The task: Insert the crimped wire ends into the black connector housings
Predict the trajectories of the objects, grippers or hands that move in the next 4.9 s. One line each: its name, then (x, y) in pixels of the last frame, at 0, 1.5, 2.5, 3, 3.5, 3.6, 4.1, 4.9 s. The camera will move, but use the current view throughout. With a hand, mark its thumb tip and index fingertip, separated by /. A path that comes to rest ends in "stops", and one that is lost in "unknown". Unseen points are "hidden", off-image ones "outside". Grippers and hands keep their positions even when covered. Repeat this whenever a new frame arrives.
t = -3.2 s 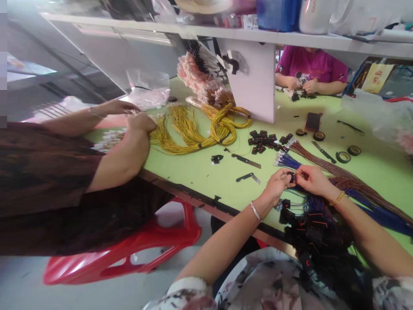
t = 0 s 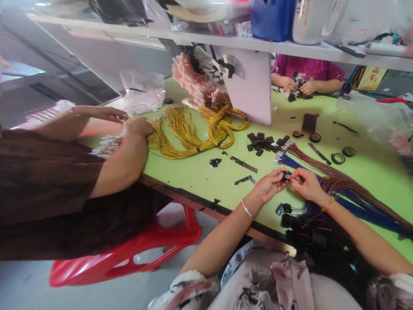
blue crimped wire: hidden hidden (304, 169) (304, 184) (305, 183) (305, 183) (303, 184) hidden
right hand: (292, 181)/(294, 183) (290, 183)/(289, 184) (292, 163)/(293, 166) (293, 179)/(295, 182) (293, 179)/(296, 182) (293, 179)/(296, 182) (290, 178)/(291, 182) (296, 150)/(297, 153)

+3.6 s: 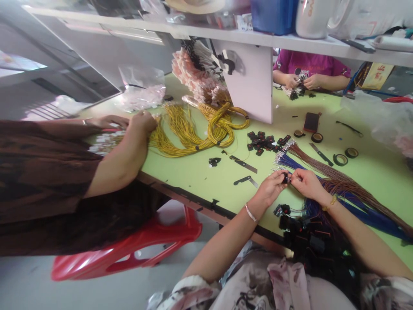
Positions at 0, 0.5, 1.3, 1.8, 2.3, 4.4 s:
brown crimped wire: hidden hidden (311, 158) (306, 154) (308, 182) hidden
left hand: (286, 176)/(287, 172) (287, 176)/(286, 173) (287, 176)/(287, 174) (287, 176)/(287, 174) (287, 177)/(287, 174) (264, 164)/(268, 164)
right hand: (294, 181)/(296, 184) (291, 180)/(292, 184) (297, 151)/(298, 153) (290, 148)/(292, 153) (294, 178)/(296, 180) (291, 180)/(292, 181)

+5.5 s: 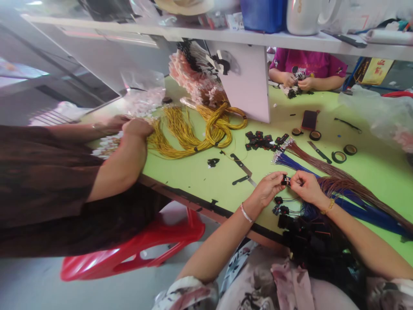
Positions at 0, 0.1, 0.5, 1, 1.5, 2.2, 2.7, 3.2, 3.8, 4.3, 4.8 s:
blue crimped wire: hidden hidden hidden hidden (301, 166) (304, 171) (308, 186) (308, 187) (305, 189) hidden hidden
right hand: (293, 183)/(294, 186) (293, 183)/(294, 187) (290, 184)/(292, 189) (288, 163)/(288, 164) (289, 162)/(290, 163) (291, 167)/(291, 169) (296, 183)/(298, 186) (296, 184)/(297, 187) (294, 185)/(295, 189) (292, 151)/(293, 154) (290, 149)/(291, 152)

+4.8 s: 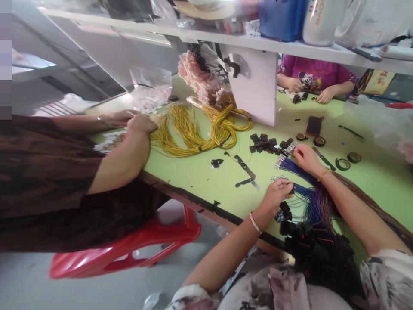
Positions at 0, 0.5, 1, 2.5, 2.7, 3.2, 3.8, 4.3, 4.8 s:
black connector housing: hidden hidden hidden hidden (263, 151) (278, 175) (283, 182) stops
brown crimped wire: (308, 161) (313, 189) (313, 193) hidden hidden hidden hidden hidden hidden
left hand: (295, 185)/(292, 186) (294, 184)/(292, 184) (294, 185)/(292, 184) (261, 149)/(263, 152) (263, 155)/(264, 156) (279, 175)/(277, 169) (283, 182)/(284, 176) (286, 185)/(283, 180) (287, 183)/(285, 179)
right hand: (295, 154)/(295, 157) (300, 184)/(302, 188) (300, 188)/(301, 192) (297, 184)/(297, 187) (295, 182)/(295, 186) (289, 183)/(289, 186) (291, 186)/(292, 190) (287, 187)/(290, 193) (295, 169)/(296, 170)

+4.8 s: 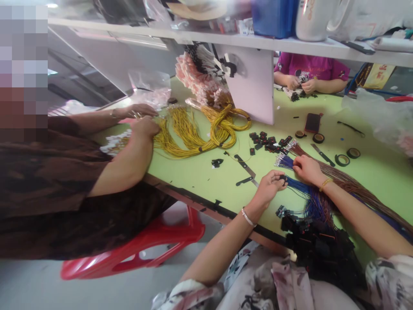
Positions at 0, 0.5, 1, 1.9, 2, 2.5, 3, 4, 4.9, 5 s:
blue crimped wire: hidden (309, 170) (303, 169) (304, 184) (304, 185) (304, 184) hidden hidden hidden hidden
brown crimped wire: hidden hidden hidden hidden hidden hidden (311, 158) (306, 183) stops
right hand: (295, 166)/(296, 167) (299, 162)/(300, 164) (289, 165)/(290, 168) (291, 180)/(295, 185) (290, 180)/(294, 185) (290, 175)/(291, 180) (300, 152)/(299, 154) (293, 179)/(295, 181) stops

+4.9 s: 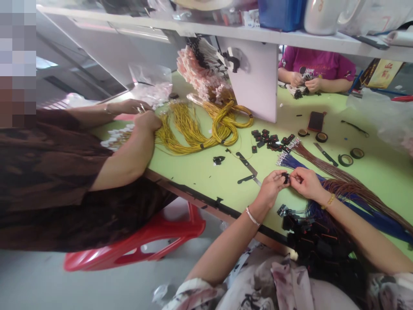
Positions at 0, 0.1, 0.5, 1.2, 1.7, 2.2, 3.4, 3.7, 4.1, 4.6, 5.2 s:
black connector housing: hidden hidden hidden hidden (261, 145) (285, 172) (284, 177) (287, 177) stops
blue crimped wire: hidden hidden hidden hidden hidden hidden hidden hidden (309, 166) (307, 162) (306, 184)
left hand: (288, 177)/(286, 173) (289, 177)/(287, 173) (290, 179)/(288, 173) (289, 173)/(295, 167) (260, 154)/(264, 149) (284, 174)/(286, 168) (287, 177)/(285, 172) stops
right hand: (292, 178)/(293, 182) (292, 178)/(294, 182) (293, 177)/(296, 182) (294, 181)/(294, 181) (295, 177)/(295, 180) (295, 179)/(296, 181) (292, 169)/(292, 172) (294, 160)/(295, 163) (297, 158)/(298, 161) (292, 156)/(293, 159) (294, 180)/(297, 181)

